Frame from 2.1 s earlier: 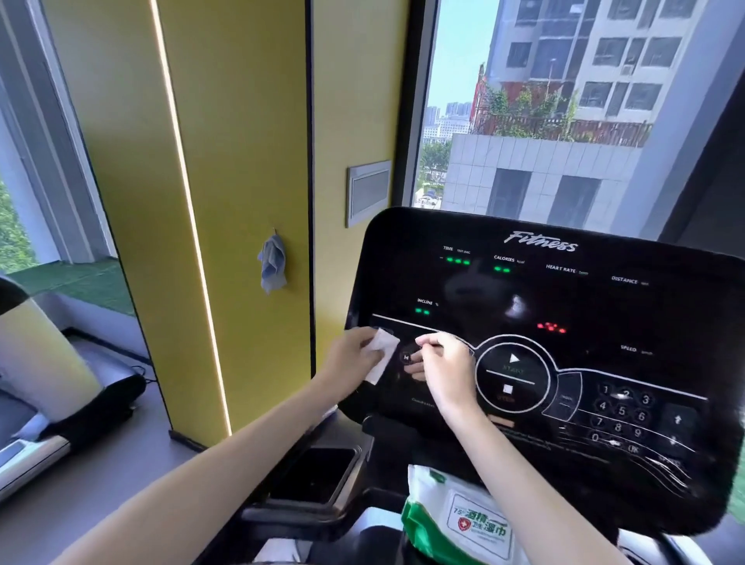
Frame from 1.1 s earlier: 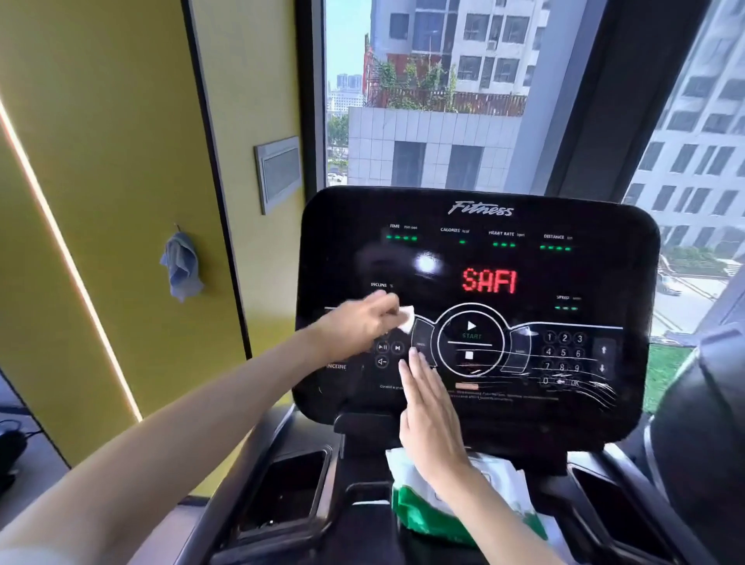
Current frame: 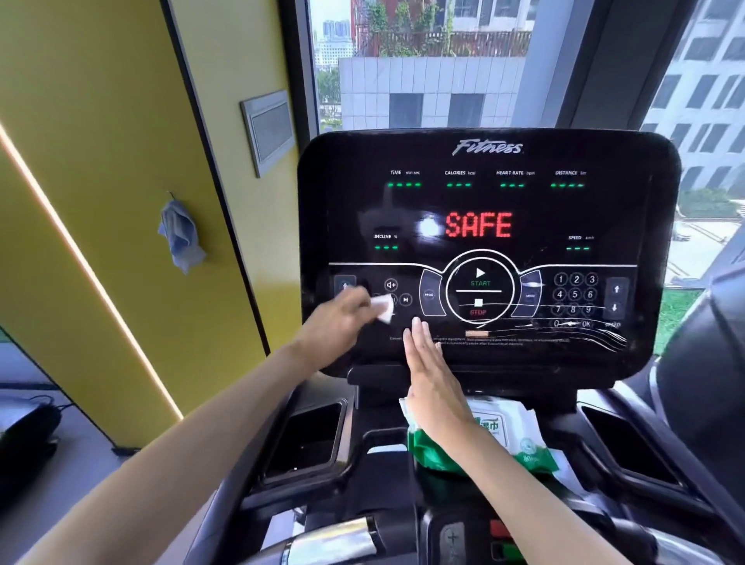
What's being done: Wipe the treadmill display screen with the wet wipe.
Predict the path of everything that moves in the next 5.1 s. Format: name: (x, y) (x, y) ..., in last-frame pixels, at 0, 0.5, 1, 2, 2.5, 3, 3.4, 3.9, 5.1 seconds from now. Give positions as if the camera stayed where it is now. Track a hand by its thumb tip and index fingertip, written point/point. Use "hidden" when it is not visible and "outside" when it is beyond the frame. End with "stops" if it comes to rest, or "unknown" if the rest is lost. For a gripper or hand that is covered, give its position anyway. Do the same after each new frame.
white wet wipe: (382, 308) (354, 294) (366, 329) (371, 316) (399, 311) (479, 308) (486, 290) (446, 249) (509, 281)
left hand: (348, 316)/(381, 303) (334, 318)/(356, 298) (342, 344)/(363, 327) (368, 328)/(368, 319) (398, 327)/(396, 320) (460, 322)/(473, 310) (462, 303)/(486, 287) (438, 264)/(447, 254) (479, 303)/(513, 282)
right hand: (427, 378)/(412, 324) (421, 386)/(410, 327) (418, 393)/(409, 331) (504, 403)/(477, 348) (533, 392)/(504, 345) (543, 371)/(509, 334) (529, 382)/(504, 337) (530, 381)/(503, 336) (536, 392)/(517, 348)

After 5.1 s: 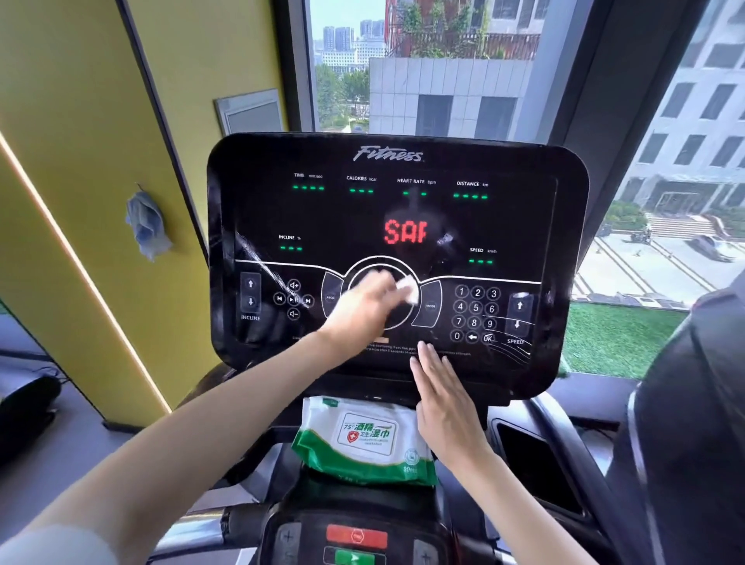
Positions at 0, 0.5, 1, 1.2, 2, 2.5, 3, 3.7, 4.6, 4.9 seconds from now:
white wet wipe: (407, 290) (397, 348) (386, 325) (394, 325) (429, 249) (472, 329) (471, 232) (455, 247) (513, 299) (520, 218)
left hand: (378, 310)/(410, 292) (355, 354)/(395, 343) (368, 338)/(380, 322) (381, 340)/(392, 326) (415, 264)/(427, 257) (436, 322)/(465, 319) (434, 266)/(464, 242) (427, 274)/(453, 247) (477, 313)/(514, 296) (483, 239)/(518, 219)
right hand: (432, 404)/(418, 358) (426, 411)/(418, 364) (438, 397)/(433, 363) (453, 395)/(452, 366) (462, 384)/(463, 370) (461, 396)/(462, 378) (471, 395)/(471, 371) (489, 387)/(485, 377) (495, 393)/(488, 372) (523, 391)/(520, 369)

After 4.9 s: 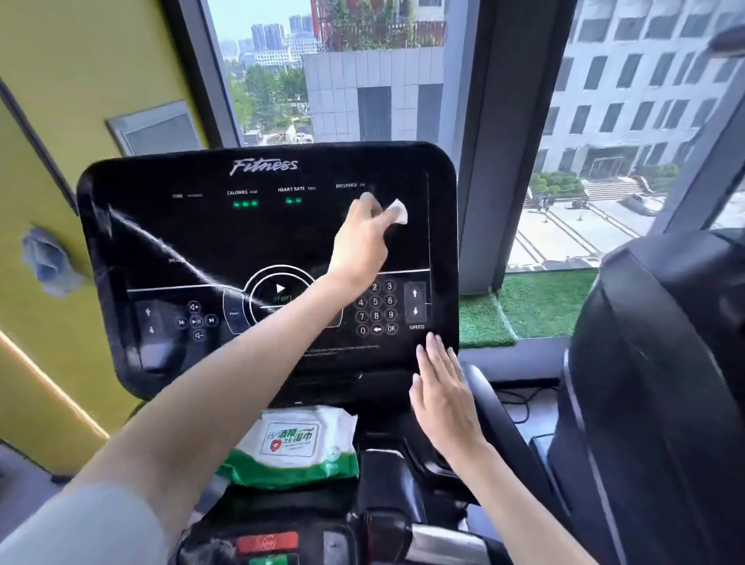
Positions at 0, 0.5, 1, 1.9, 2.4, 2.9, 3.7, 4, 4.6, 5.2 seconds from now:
white wet wipe: (397, 212) (419, 251) (424, 326) (407, 357) (324, 363) (357, 315) (250, 334) (299, 359) (397, 353) (389, 325)
left hand: (368, 237)/(396, 214) (386, 273)/(416, 260) (395, 330)/(411, 325) (379, 343)/(397, 358) (283, 363)/(318, 367) (322, 339)/(351, 324) (228, 354)/(243, 339) (268, 385)/(291, 367) (369, 373)/(388, 361) (383, 319)/(392, 320)
right hand: (423, 372)/(424, 352) (432, 378)/(434, 360) (432, 387)/(436, 370) (425, 403)/(419, 404) (387, 401)/(378, 371) (389, 400)/(379, 375) (386, 395)/(376, 380) (388, 394)/(378, 380) (414, 376)/(400, 361) (395, 330)/(400, 326)

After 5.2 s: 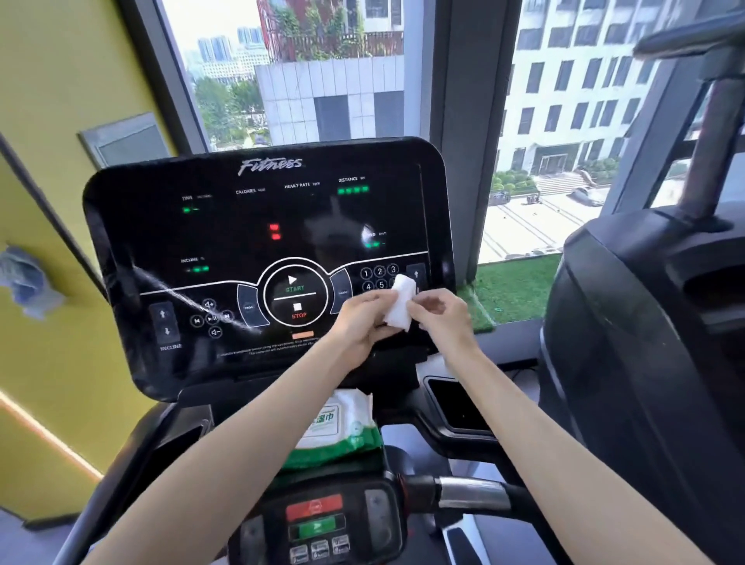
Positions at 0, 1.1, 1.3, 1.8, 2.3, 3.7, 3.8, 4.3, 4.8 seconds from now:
white wet wipe: (400, 302) (296, 325) (281, 330) (275, 343) (355, 278) (420, 180) (421, 195) (410, 243) (414, 299)
left hand: (395, 297)/(403, 297) (275, 311)/(284, 314) (264, 313)/(274, 317) (266, 323)/(272, 329) (352, 270)/(356, 263) (397, 189)/(410, 186) (398, 202)/(407, 202) (420, 258)/(408, 269) (421, 319)/(411, 329)
right hand: (407, 306)/(411, 302) (331, 303)/(319, 300) (304, 304)/(303, 307) (281, 326)/(285, 329) (390, 280)/(385, 272) (453, 241)/(438, 221) (456, 244)/(438, 225) (461, 287)/(443, 271) (466, 327)/(450, 318)

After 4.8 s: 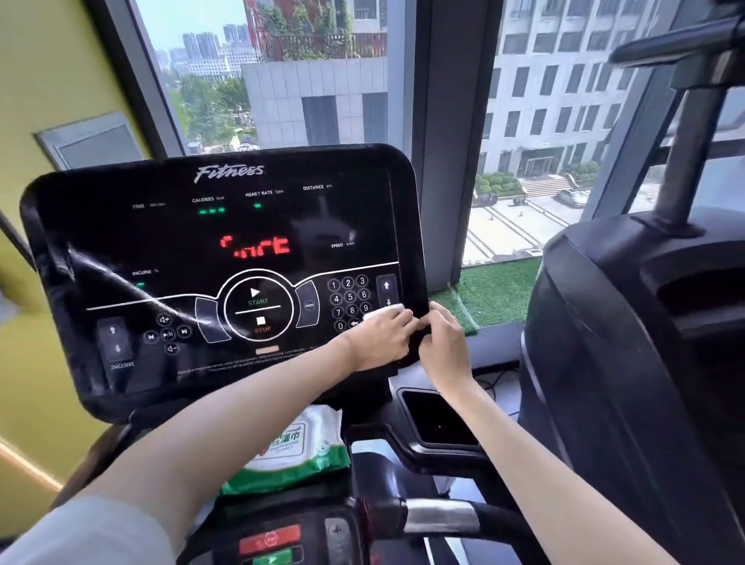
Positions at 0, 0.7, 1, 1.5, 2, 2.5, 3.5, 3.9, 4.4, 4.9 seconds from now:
white wet wipe: (384, 311) (374, 342) (345, 350) (296, 364) (243, 378) (147, 396) (114, 387) (116, 411) (111, 384) (89, 424)
left hand: (390, 332)/(381, 342) (390, 370)/(390, 370) (379, 351)/(385, 345) (313, 363)/(321, 357) (223, 381)/(235, 378) (116, 410)/(141, 398) (102, 403)/(103, 403) (99, 418)/(110, 413) (97, 405)/(107, 394) (65, 448)/(86, 435)
right hand: (437, 339)/(420, 330) (434, 362)/(419, 343) (413, 378)/(399, 354) (357, 391)/(341, 350) (290, 405)/(270, 363) (226, 424)/(200, 385) (190, 432)/(159, 396) (190, 436)/(159, 398) stops

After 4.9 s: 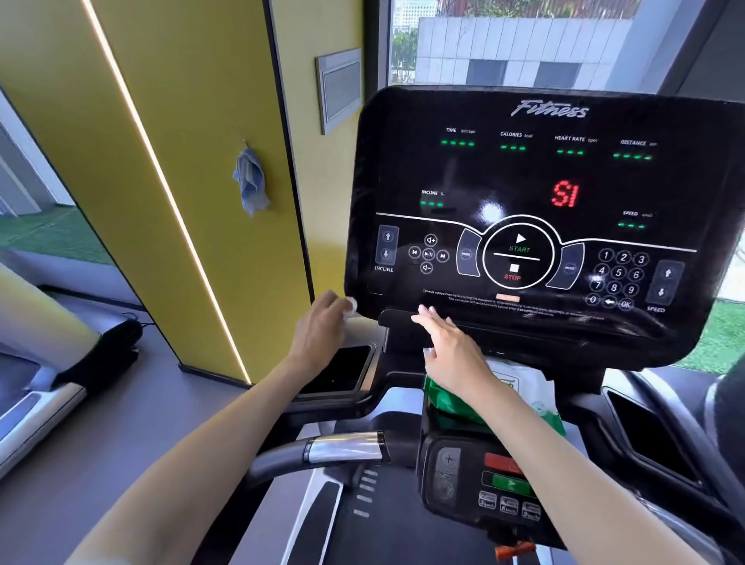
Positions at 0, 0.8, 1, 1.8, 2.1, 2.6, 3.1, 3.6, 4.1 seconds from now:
white wet wipe: (349, 306) (362, 288) (365, 283) (392, 318) (380, 298) (393, 295) (381, 296) (353, 344) (355, 343)
left hand: (331, 319)/(346, 314) (341, 314)/(347, 307) (337, 308)/(353, 298) (395, 311)/(396, 294) (368, 296)/(365, 292) (381, 304)/(392, 298) (375, 308)/(385, 299) (339, 340)/(352, 333) (343, 330)/(354, 324)
right hand: (438, 348)/(413, 310) (438, 347)/(415, 311) (437, 348)/(415, 312) (400, 307)/(400, 302) (402, 310)/(402, 307) (418, 327)/(408, 315) (421, 328)/(409, 316) (422, 330)/(408, 319) (426, 332)/(411, 323)

